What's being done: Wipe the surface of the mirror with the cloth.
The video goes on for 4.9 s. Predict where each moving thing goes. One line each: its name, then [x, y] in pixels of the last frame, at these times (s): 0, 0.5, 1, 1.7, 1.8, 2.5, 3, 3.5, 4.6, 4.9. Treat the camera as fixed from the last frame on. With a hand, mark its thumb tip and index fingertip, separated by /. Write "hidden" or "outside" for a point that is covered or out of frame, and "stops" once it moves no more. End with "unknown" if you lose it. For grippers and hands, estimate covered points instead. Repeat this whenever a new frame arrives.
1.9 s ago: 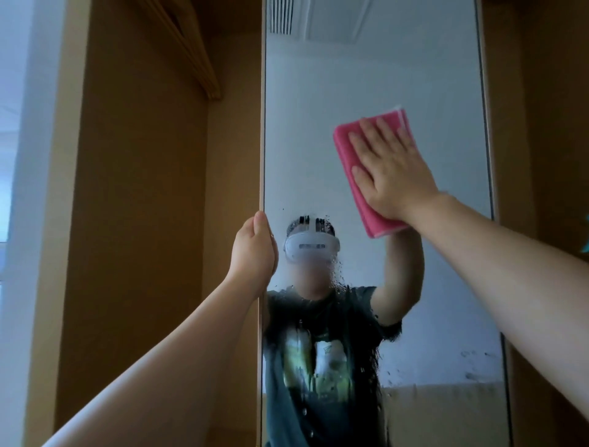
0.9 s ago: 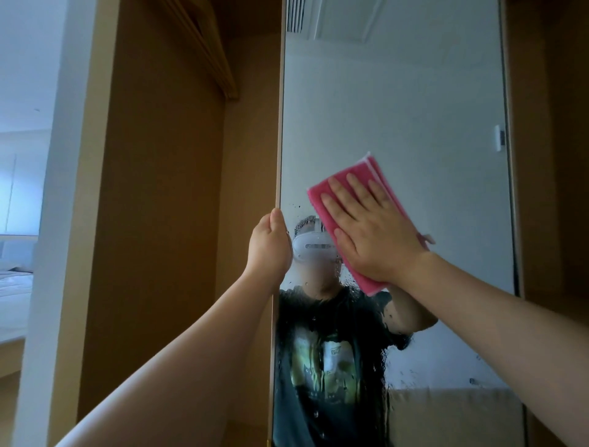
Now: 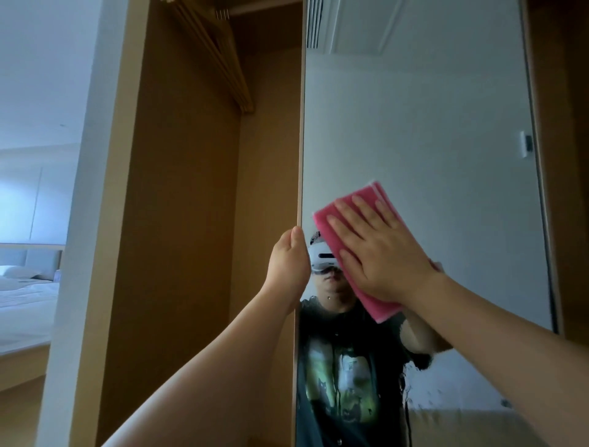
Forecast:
pink cloth: [370, 251] [350, 188] [347, 246] [347, 270] [346, 278] [337, 369] [343, 388] [371, 383] [505, 396] [528, 408]
left hand: [295, 227]/[304, 249] [295, 229]/[305, 254] [297, 237]/[312, 259] [289, 329]/[305, 366] [289, 333]/[309, 369] [279, 345]/[309, 367] [273, 341]/[310, 364] [288, 338]/[303, 376] [280, 338]/[314, 383] [280, 338]/[308, 380]
right hand: [341, 248]/[334, 214] [320, 185]/[318, 151] [310, 246]/[309, 209] [312, 274]/[309, 235] [311, 282]/[308, 241] [300, 367]/[306, 320] [310, 387]/[310, 337] [340, 378]/[339, 329] [466, 386]/[469, 336] [484, 390]/[490, 343]

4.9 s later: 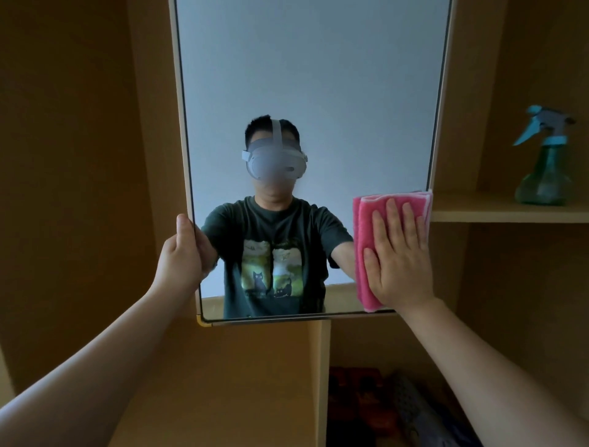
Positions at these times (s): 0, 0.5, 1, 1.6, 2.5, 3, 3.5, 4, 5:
pink cloth: [393, 251] [380, 272] [334, 277] [272, 286] [243, 285] [243, 311] [224, 257] outside outside
left hand: [177, 215]/[210, 250] [187, 220]/[210, 252] [191, 223]/[203, 253] [192, 220]/[204, 248] [185, 218]/[221, 234] [188, 218]/[209, 240] [158, 150]/[175, 160] outside outside
right hand: [365, 243]/[375, 205] [349, 265]/[366, 228] [304, 272]/[322, 234] [238, 291]/[248, 250] [225, 299]/[201, 265] [224, 331]/[207, 317] [197, 230]/[198, 236] outside outside

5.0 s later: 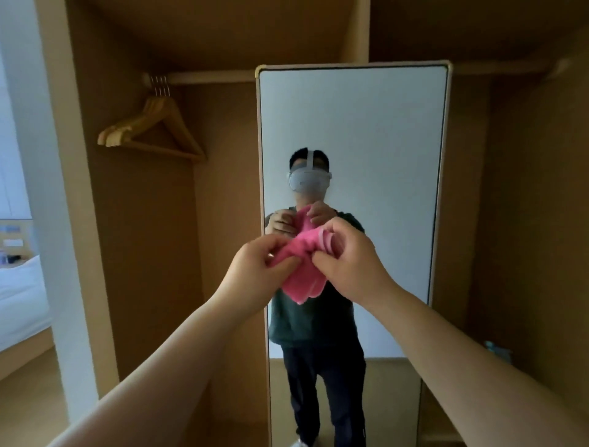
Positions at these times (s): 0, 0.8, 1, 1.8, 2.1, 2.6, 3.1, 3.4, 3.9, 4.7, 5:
pink cloth: [305, 263] [313, 69] [292, 37] [284, 58] [302, 56] [322, 57] [352, 52] [369, 49] [396, 52] [452, 54] [461, 76]
left hand: [301, 255]/[301, 247] [260, 127]/[257, 121] [249, 135]/[246, 121] [257, 138]/[262, 125] [258, 137]/[260, 123] [258, 136]/[260, 124] [258, 137]/[261, 126] [259, 138]/[261, 127] [260, 136]/[266, 130] [259, 137]/[267, 138] [259, 147]/[267, 154]
right hand: [311, 252]/[318, 249] [318, 64]/[304, 59] [294, 30]/[289, 35] [297, 65]/[288, 72] [317, 65]/[308, 73] [335, 65]/[327, 74] [365, 57]/[351, 66] [382, 55]/[374, 63] [409, 60]/[400, 67] [465, 66]/[441, 62] [461, 89]/[445, 80]

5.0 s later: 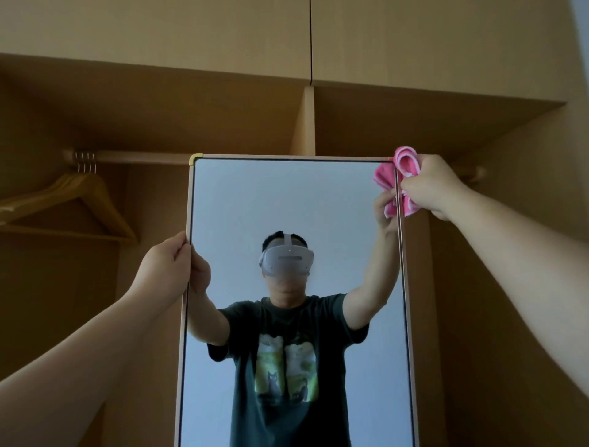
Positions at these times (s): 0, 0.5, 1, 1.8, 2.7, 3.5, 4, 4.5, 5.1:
pink cloth: [408, 175] [409, 206] [415, 236] [416, 271] [418, 312] [421, 347] [423, 374] [425, 399] outside
left hand: [187, 239]/[197, 247] [184, 258]/[196, 259] [180, 280]/[198, 296] [180, 317]/[200, 333] [173, 381]/[192, 390] [165, 412]/[188, 383] [166, 422]/[190, 390] outside/[186, 434] outside
right hand: [408, 187]/[392, 177] [398, 213]/[392, 197] [404, 243]/[394, 230] [406, 285]/[394, 262] [409, 327]/[396, 306] [411, 360]/[398, 341] [409, 382]/[399, 366] [409, 410]/[401, 393] outside/[408, 438]

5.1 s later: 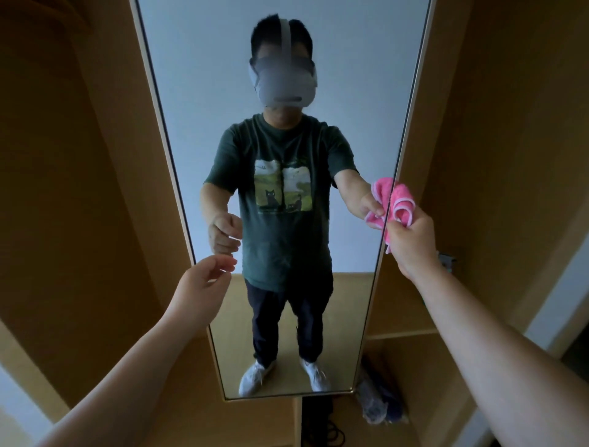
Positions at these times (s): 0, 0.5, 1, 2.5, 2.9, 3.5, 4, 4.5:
pink cloth: [400, 210] [394, 237] [389, 256] [377, 313] [375, 325] [372, 341] [370, 355] [366, 370]
left hand: [227, 273]/[236, 263] [227, 309]/[237, 300] [222, 326]/[232, 316] [198, 345]/[202, 338] [207, 342]/[212, 339] [212, 360]/[216, 351] [212, 369]/[217, 350] [211, 378]/[217, 360]
right hand: [384, 220]/[384, 204] [379, 246]/[378, 231] [375, 267]/[373, 249] [373, 326]/[365, 320] [372, 339]/[367, 337] [370, 354]/[364, 350] [366, 367]/[360, 360] [364, 383]/[357, 374]

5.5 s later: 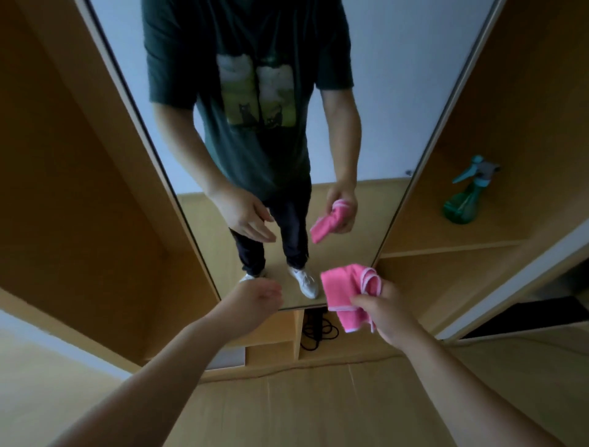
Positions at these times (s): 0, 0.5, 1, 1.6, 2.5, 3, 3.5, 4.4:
pink cloth: [351, 295] [231, 144] hidden hidden hidden hidden hidden outside
left hand: [283, 297]/[285, 296] [233, 132]/[222, 119] unknown
right hand: [351, 304]/[348, 295] [260, 121]/[253, 91] unknown

